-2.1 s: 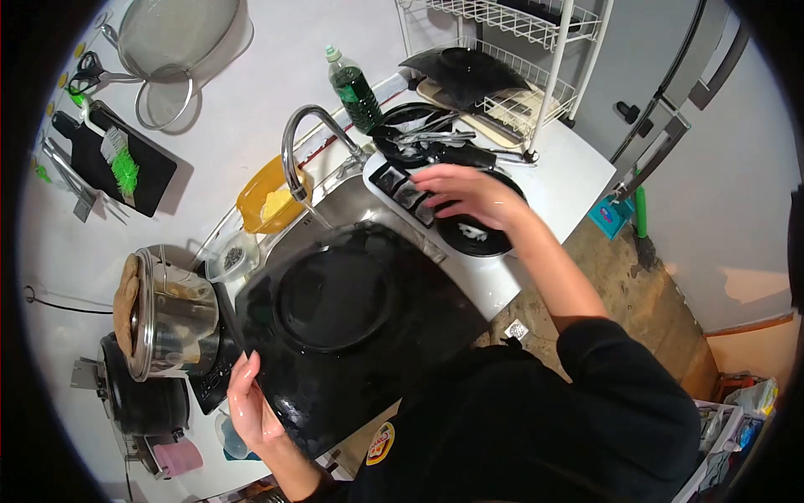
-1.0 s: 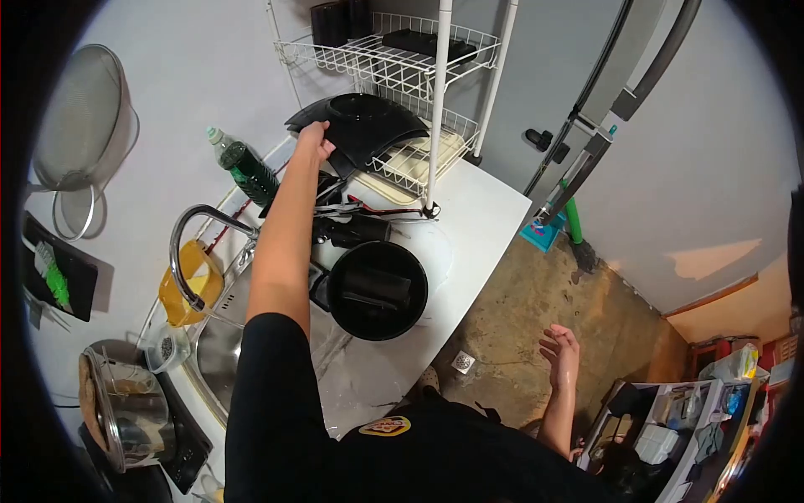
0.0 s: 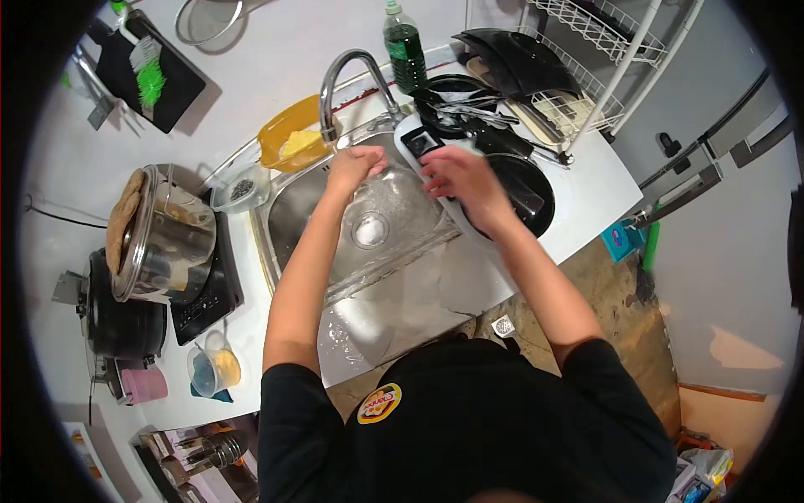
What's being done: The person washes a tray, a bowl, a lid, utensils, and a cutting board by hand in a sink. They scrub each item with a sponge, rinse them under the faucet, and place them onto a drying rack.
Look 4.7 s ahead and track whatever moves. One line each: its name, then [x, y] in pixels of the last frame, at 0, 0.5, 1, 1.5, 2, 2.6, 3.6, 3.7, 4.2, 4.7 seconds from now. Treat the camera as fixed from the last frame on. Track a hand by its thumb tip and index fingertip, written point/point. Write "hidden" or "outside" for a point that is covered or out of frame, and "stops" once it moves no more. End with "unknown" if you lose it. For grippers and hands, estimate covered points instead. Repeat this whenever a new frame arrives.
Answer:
black cup: [523, 199] [523, 199] [523, 199] [486, 188] [437, 176] [361, 185] [380, 208] [380, 207] [392, 208] [392, 208]
yellow and green sponge: [299, 145] [299, 145] [312, 142] [272, 122] [381, 176] [359, 212] hidden hidden hidden hidden
left hand: [376, 151]/[378, 157] [298, 164]/[291, 168] [313, 134]/[303, 144] [268, 114]/[273, 113] [363, 177]/[380, 167] [370, 217]/[367, 202] [386, 223]/[385, 221] [385, 212]/[392, 206] [409, 235]/[395, 233] [397, 227]/[387, 221]
right hand: [438, 163]/[428, 164] [330, 166]/[336, 168] [374, 163]/[380, 142] [456, 188]/[467, 145] [453, 212]/[457, 161] [360, 150]/[355, 157] [394, 179]/[386, 188] [395, 178]/[387, 185] [404, 177]/[397, 185] [408, 178]/[398, 184]

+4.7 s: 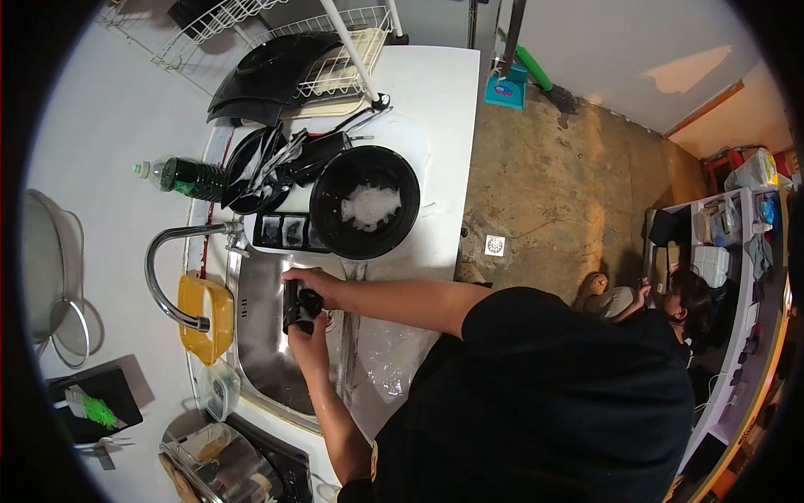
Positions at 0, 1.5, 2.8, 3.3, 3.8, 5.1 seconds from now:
black cup: [301, 306] [301, 337] [313, 314] [296, 315] [299, 324] [312, 316]
yellow and green sponge: hidden [258, 335] [274, 310] [264, 319] [261, 308] [269, 319]
left hand: [319, 315]/[310, 317] [257, 314]/[265, 323] [276, 318]/[270, 319] [245, 316]/[253, 311] [243, 308]/[245, 306] [269, 321]/[267, 318]
right hand: [284, 274]/[285, 283] [294, 345]/[293, 341] [283, 309]/[287, 324] [285, 334]/[280, 320] [275, 345]/[270, 337] [268, 308]/[267, 325]

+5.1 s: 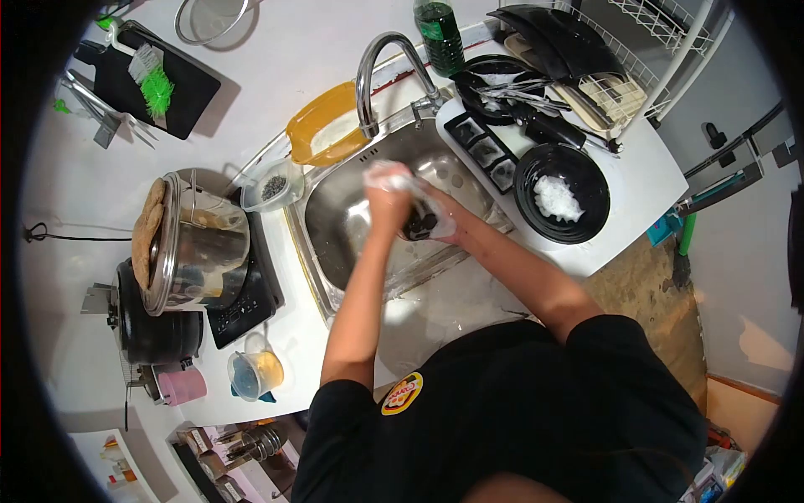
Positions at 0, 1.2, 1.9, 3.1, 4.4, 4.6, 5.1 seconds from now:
black cup: [420, 218] [427, 178] [433, 185] [411, 188] [412, 191] [420, 180] [414, 192]
yellow and green sponge: [393, 184] [412, 193] [326, 140] stops
left hand: [407, 186]/[409, 183] [418, 173]/[423, 166] [415, 125]/[403, 107] [418, 184]/[421, 184] [420, 189]/[424, 185] [415, 184]/[422, 177] [415, 194]/[422, 185]
right hand: [417, 177]/[397, 187] [426, 168]/[411, 167] [431, 171]/[425, 176] [403, 204]/[396, 164] [407, 204]/[403, 166] [413, 202]/[409, 162] [409, 209]/[405, 173]

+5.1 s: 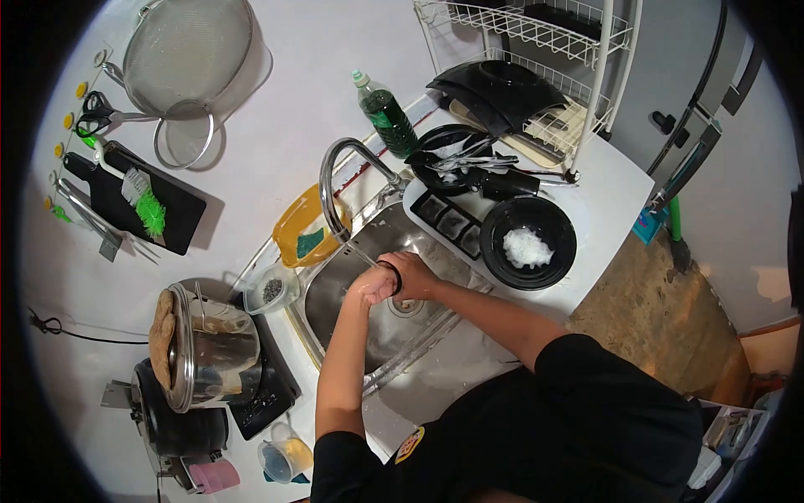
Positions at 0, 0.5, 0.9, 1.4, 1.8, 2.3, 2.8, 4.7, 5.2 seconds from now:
black cup: [396, 277] [405, 270] [402, 272] [404, 282] [382, 262] [394, 278] [394, 260] [395, 265] [381, 276]
left hand: [397, 278]/[402, 268] [402, 271]/[404, 265] [408, 270]/[414, 265] [390, 260]/[400, 255] [370, 263]/[367, 265] [392, 290]/[393, 287] [408, 284]/[413, 271] [401, 257]/[405, 251] [373, 247]/[374, 241]
right hand: [395, 292]/[383, 261] [402, 290]/[394, 256] [401, 292]/[392, 255] [397, 253]/[391, 263] [379, 285]/[375, 248] [398, 293]/[378, 259] [382, 247]/[391, 241] [392, 243]/[399, 247] [368, 254]/[373, 239]

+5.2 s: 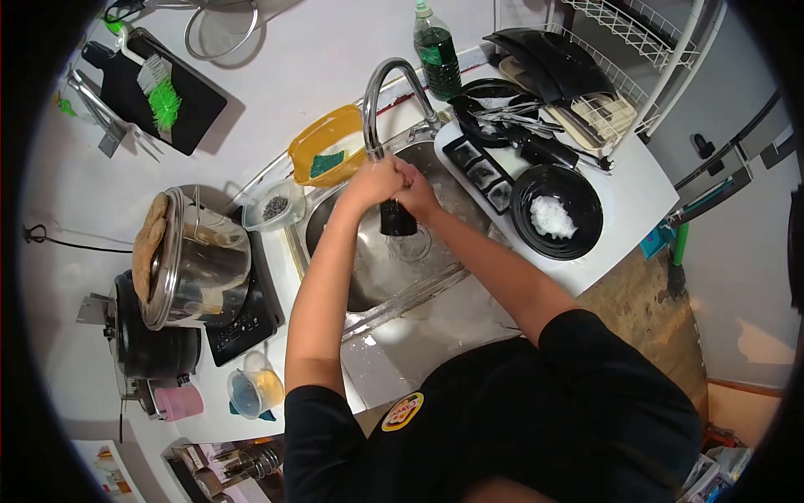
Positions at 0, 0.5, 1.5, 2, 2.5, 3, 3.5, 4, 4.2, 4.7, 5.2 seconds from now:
black cup: [398, 211] [390, 208] [398, 206] [396, 195] outside hidden hidden hidden hidden hidden hidden
black three-compartment tray: [479, 172] [479, 172] [479, 172] [479, 172] [479, 172] [479, 172] [483, 175] [386, 245] [403, 236] [398, 228] [420, 207]
left hand: [402, 176]/[403, 171] [382, 194]/[395, 186] [373, 189]/[403, 202] [380, 195]/[401, 187] [428, 208]/[430, 199] [431, 191]/[428, 183] [436, 165]/[433, 158] [386, 213]/[387, 204] [399, 201]/[401, 194] [394, 180]/[398, 183] [420, 216]/[419, 181]
right hand: [390, 184]/[397, 171] [385, 201]/[382, 183] [408, 180]/[395, 181] [382, 192]/[395, 161] outside outside [420, 170]/[419, 155] [384, 207]/[377, 182] [417, 207]/[402, 188] [404, 208]/[386, 199] [425, 177]/[420, 170]

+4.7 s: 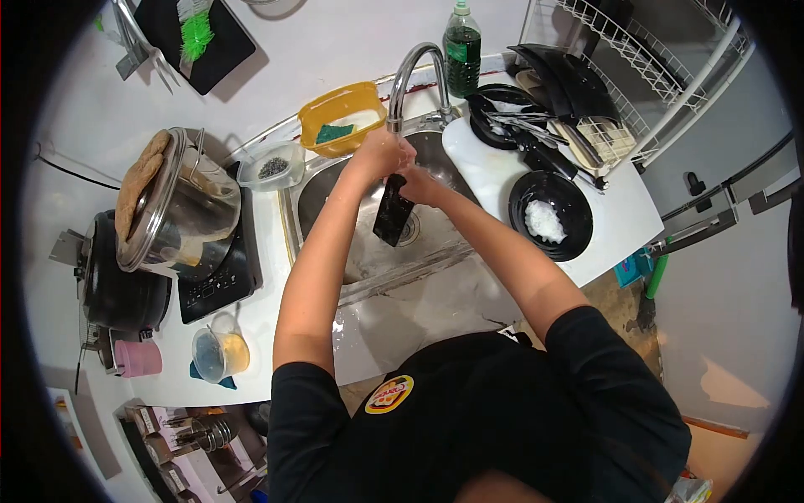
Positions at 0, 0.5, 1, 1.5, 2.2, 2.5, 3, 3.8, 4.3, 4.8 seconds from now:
yellow and green sponge: [334, 132] [334, 132] [334, 132] [346, 124] [407, 207] [385, 177] [413, 180] [359, 109] [344, 124] [344, 124]
black three-compartment tray: [394, 207] [421, 190] [413, 178] [415, 195] [417, 207] [410, 210] [414, 213] [405, 206] [403, 213] [391, 192]
left hand: [404, 157]/[407, 161] [421, 198]/[425, 165] [380, 142]/[374, 145] [349, 118]/[346, 116] [403, 204]/[407, 201] [385, 182]/[390, 176] [419, 181]/[423, 170] [377, 115]/[359, 116] [413, 160]/[415, 157] [383, 171]/[397, 176]
right hand: [405, 189]/[389, 177] [432, 161]/[428, 155] [421, 157]/[402, 169] [425, 172]/[408, 189] [418, 178]/[405, 190] [413, 181]/[397, 196] [422, 178]/[401, 188] [395, 182]/[395, 186] [401, 186]/[398, 180] [371, 161]/[383, 152]

